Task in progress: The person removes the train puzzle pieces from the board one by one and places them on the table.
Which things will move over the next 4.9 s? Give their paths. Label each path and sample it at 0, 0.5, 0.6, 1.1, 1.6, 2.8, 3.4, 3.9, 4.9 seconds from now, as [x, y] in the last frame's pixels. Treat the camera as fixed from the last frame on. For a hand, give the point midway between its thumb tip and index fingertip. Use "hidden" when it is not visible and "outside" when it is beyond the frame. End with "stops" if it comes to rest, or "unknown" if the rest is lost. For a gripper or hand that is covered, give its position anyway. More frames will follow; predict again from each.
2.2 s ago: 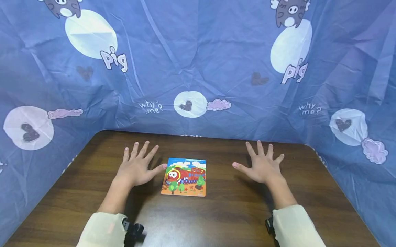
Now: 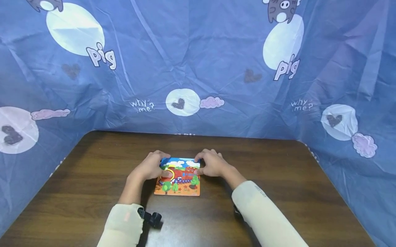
puzzle piece with cloud and red train roof: [192, 165] [192, 165] [192, 165] [192, 165] [193, 165] [191, 164] [190, 163] [193, 160] [228, 155]
right hand: [193, 165] [192, 165] [192, 165] [193, 165] [193, 164] [192, 161] [192, 159] [195, 154] [228, 149]

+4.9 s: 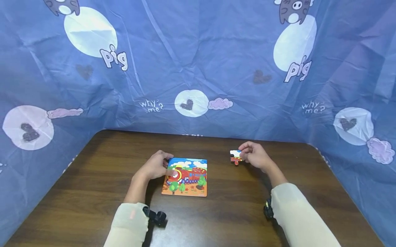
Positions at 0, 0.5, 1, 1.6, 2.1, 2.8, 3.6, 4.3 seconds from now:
puzzle piece with cloud and red train roof: [236, 156] [250, 156] [260, 159] [262, 160] stops
right hand: [236, 151] [250, 152] [258, 154] [260, 156] [261, 157] [245, 149] [215, 152] [197, 160]

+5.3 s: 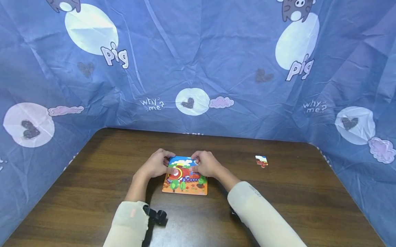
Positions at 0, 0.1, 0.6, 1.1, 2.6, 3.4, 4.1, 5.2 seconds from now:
puzzle piece with blue sky and side tabs: [187, 163] [187, 163] [187, 162] [187, 162] [187, 162] [187, 162] [193, 157] [240, 153]
right hand: [189, 162] [189, 162] [189, 162] [189, 162] [192, 158] [191, 158] [198, 154] [242, 150]

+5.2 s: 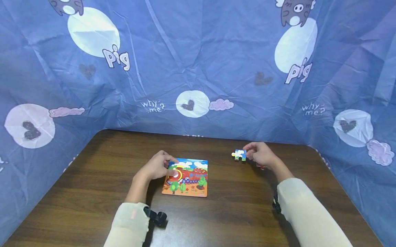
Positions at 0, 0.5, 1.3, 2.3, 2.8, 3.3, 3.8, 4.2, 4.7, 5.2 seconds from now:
right hand: [242, 152] [244, 156] [243, 155] [206, 155] [189, 162] [182, 164] [181, 165] [182, 166] [182, 164] [181, 160]

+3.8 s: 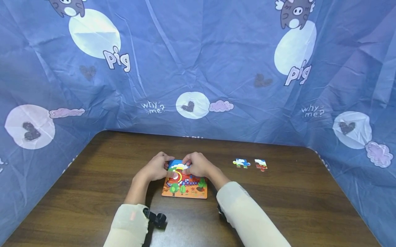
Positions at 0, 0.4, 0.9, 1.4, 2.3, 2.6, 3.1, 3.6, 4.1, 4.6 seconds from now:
puzzle piece with sky and green hill: [176, 165] [176, 165] [176, 166] [176, 165] [177, 164] [180, 163] [187, 157] [207, 152] [225, 156] [226, 160]
right hand: [181, 166] [181, 167] [182, 165] [181, 162] [181, 160] [183, 158] [189, 152] [208, 147] [224, 149] [225, 153]

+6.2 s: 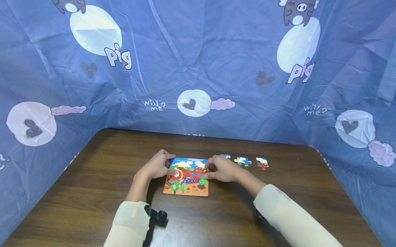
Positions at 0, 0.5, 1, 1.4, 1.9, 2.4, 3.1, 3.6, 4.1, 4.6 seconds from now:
right hand: [203, 170] [201, 174] [201, 173] [201, 173] [201, 174] [201, 174] [195, 174] [194, 173] [195, 173] [196, 170]

